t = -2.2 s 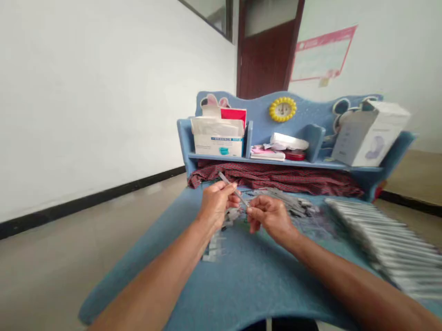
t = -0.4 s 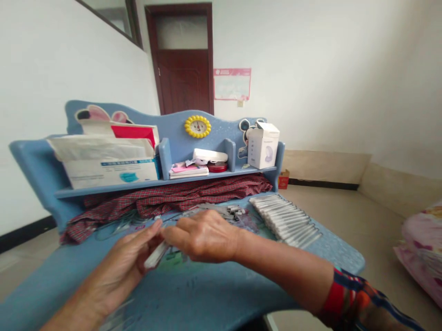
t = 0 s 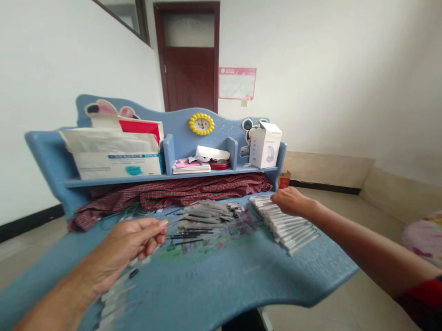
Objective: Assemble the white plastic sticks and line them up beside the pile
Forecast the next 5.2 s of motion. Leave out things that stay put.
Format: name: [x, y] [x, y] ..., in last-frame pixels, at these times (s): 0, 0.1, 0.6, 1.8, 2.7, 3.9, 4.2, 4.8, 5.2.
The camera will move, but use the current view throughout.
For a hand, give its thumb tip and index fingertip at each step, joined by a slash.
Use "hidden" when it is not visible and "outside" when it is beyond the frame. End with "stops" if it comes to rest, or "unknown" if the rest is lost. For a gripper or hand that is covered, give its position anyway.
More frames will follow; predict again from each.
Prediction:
translucent white plastic pen barrel: hidden hidden hidden hidden [157, 222] [161, 234] [160, 237] [171, 247] [178, 226]
thin black pen refill: hidden hidden hidden [187, 243] [194, 216] [193, 222] [193, 223] [189, 234] hidden
left hand: [171, 225]/[165, 239] [171, 227]/[164, 242] [160, 228]/[151, 244] [138, 260]/[145, 257] [143, 238]/[149, 234] [138, 243]/[145, 240] [137, 248]/[145, 247] [146, 274]/[149, 276] [172, 253]/[170, 253]
right hand: [282, 201]/[278, 204] [285, 203]/[281, 206] [275, 209]/[272, 214] [198, 249]/[200, 248] [204, 218]/[204, 219] [211, 223]/[210, 226] [211, 223]/[211, 228] [203, 231]/[202, 236] [207, 212]/[204, 209]

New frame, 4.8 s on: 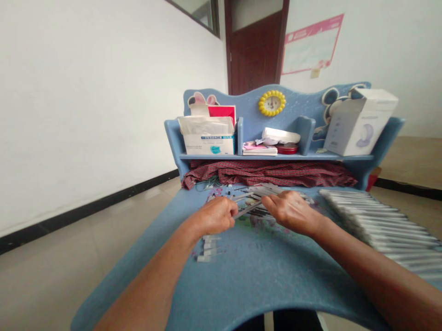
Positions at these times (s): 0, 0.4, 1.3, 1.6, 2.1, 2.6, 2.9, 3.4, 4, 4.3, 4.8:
translucent white plastic pen barrel: [245, 211] [251, 194] [242, 187] [244, 192] [247, 197] [254, 208] [255, 211] [256, 213] [257, 215] [257, 216] [257, 218]
small dark pen tip: hidden hidden hidden hidden [285, 199] [276, 189] [272, 191] [269, 195] [271, 197] [271, 199] [272, 207]
left hand: [229, 224]/[232, 227] [246, 215]/[245, 215] [249, 202]/[246, 200] [250, 204]/[248, 205] [251, 210]/[249, 211] [256, 220]/[253, 221] [255, 223]/[254, 225] [256, 226]/[254, 229] [257, 228]/[254, 231] [257, 228]/[253, 231] [253, 230]/[250, 230]
right hand: [271, 205]/[270, 209] [277, 187]/[273, 184] [296, 201]/[290, 204] [292, 203]/[287, 205] [292, 203]/[289, 203] [280, 192]/[277, 190] [277, 193]/[274, 191] [273, 196]/[270, 193] [274, 201]/[271, 196] [273, 202]/[269, 203] [269, 203]/[282, 219]

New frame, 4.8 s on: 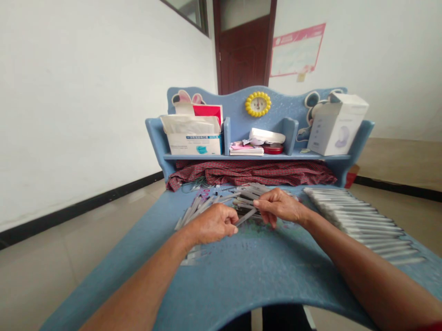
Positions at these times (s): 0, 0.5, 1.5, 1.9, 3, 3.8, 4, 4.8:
translucent white plastic pen barrel: [242, 220] [240, 219] [241, 220] [241, 221] [223, 190] [217, 187] [213, 186] [201, 184]
left hand: [237, 232]/[235, 232] [236, 231]/[233, 231] [236, 231]/[233, 231] [235, 231]/[232, 231] [233, 200]/[228, 203] [228, 196]/[224, 201] [223, 194]/[221, 200] [212, 187]/[210, 194]
right hand: [254, 204]/[266, 219] [253, 201]/[263, 213] [252, 207]/[262, 214] [251, 207]/[265, 218] [281, 200]/[277, 202] [268, 207]/[267, 209] [250, 221]/[250, 226] [226, 226]/[230, 234]

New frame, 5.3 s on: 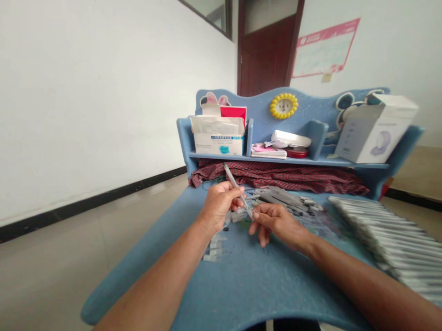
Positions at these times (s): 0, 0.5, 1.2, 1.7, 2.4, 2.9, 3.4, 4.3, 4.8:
translucent white plastic pen barrel: [235, 187] [239, 189] [242, 188] [241, 190] [256, 200] [318, 196] [358, 196] hidden hidden
clear plastic pen cap: [250, 213] [251, 209] [256, 206] [257, 208] hidden hidden hidden hidden hidden
left hand: [245, 188]/[243, 193] [250, 193]/[247, 195] [253, 194]/[250, 195] [254, 194]/[251, 195] [266, 198]/[258, 206] [267, 202]/[258, 218] [265, 210]/[253, 216] [228, 212]/[226, 215] [231, 214]/[230, 215]
right hand: [252, 215]/[253, 224] [252, 213]/[250, 217] [254, 210]/[256, 213] [255, 210]/[258, 212] unknown

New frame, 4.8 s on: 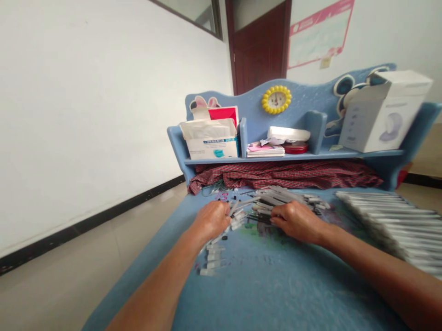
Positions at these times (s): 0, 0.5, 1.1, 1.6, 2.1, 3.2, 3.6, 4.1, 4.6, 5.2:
translucent white plastic pen barrel: [228, 213] [231, 209] [246, 215] [240, 209] [231, 203] [238, 206] [246, 205] [244, 197] [247, 200] [256, 214]
thin black pen refill: hidden hidden [263, 219] [262, 220] [271, 200] [265, 203] hidden hidden hidden hidden
small dark pen tip: hidden hidden hidden hidden hidden hidden hidden hidden [305, 206] [284, 196]
left hand: [229, 221]/[228, 223] [232, 216]/[233, 211] [247, 220]/[250, 210] [245, 215]/[242, 213] [224, 204]/[229, 201] [232, 212]/[238, 211] [247, 213]/[247, 213] [251, 204]/[249, 206] [252, 204]/[250, 201] [261, 221]/[259, 224]
right hand: [273, 219]/[278, 226] [275, 215]/[276, 223] [273, 214]/[270, 218] [277, 226]/[278, 229] [287, 208]/[287, 214] [287, 210]/[286, 215] [281, 204]/[275, 201] [299, 206]/[296, 207] [313, 209]/[304, 210] [288, 199]/[284, 198]

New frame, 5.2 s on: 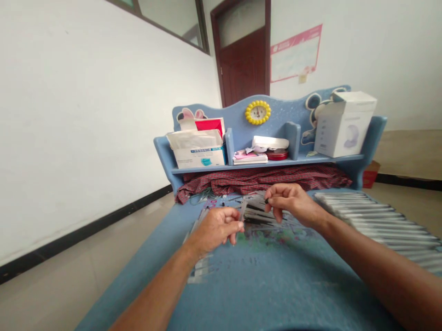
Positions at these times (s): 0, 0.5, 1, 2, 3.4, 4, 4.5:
translucent white plastic pen barrel: [242, 219] [247, 228] [244, 234] [243, 236] [246, 234] [246, 231] [245, 221]
small dark pen tip: [266, 200] [257, 207] [256, 210] [260, 218] hidden hidden hidden
left hand: [246, 225]/[245, 228] [249, 236]/[249, 239] [250, 237]/[249, 244] [249, 243]/[247, 243] [250, 244]/[247, 244] [246, 239]/[245, 241] [246, 231]/[243, 235]
right hand: [269, 202]/[266, 202] [260, 208]/[257, 207] [259, 209]/[256, 210] [257, 217]/[263, 224] [258, 216]/[272, 228] [257, 220]/[271, 231] [263, 203]/[275, 216]

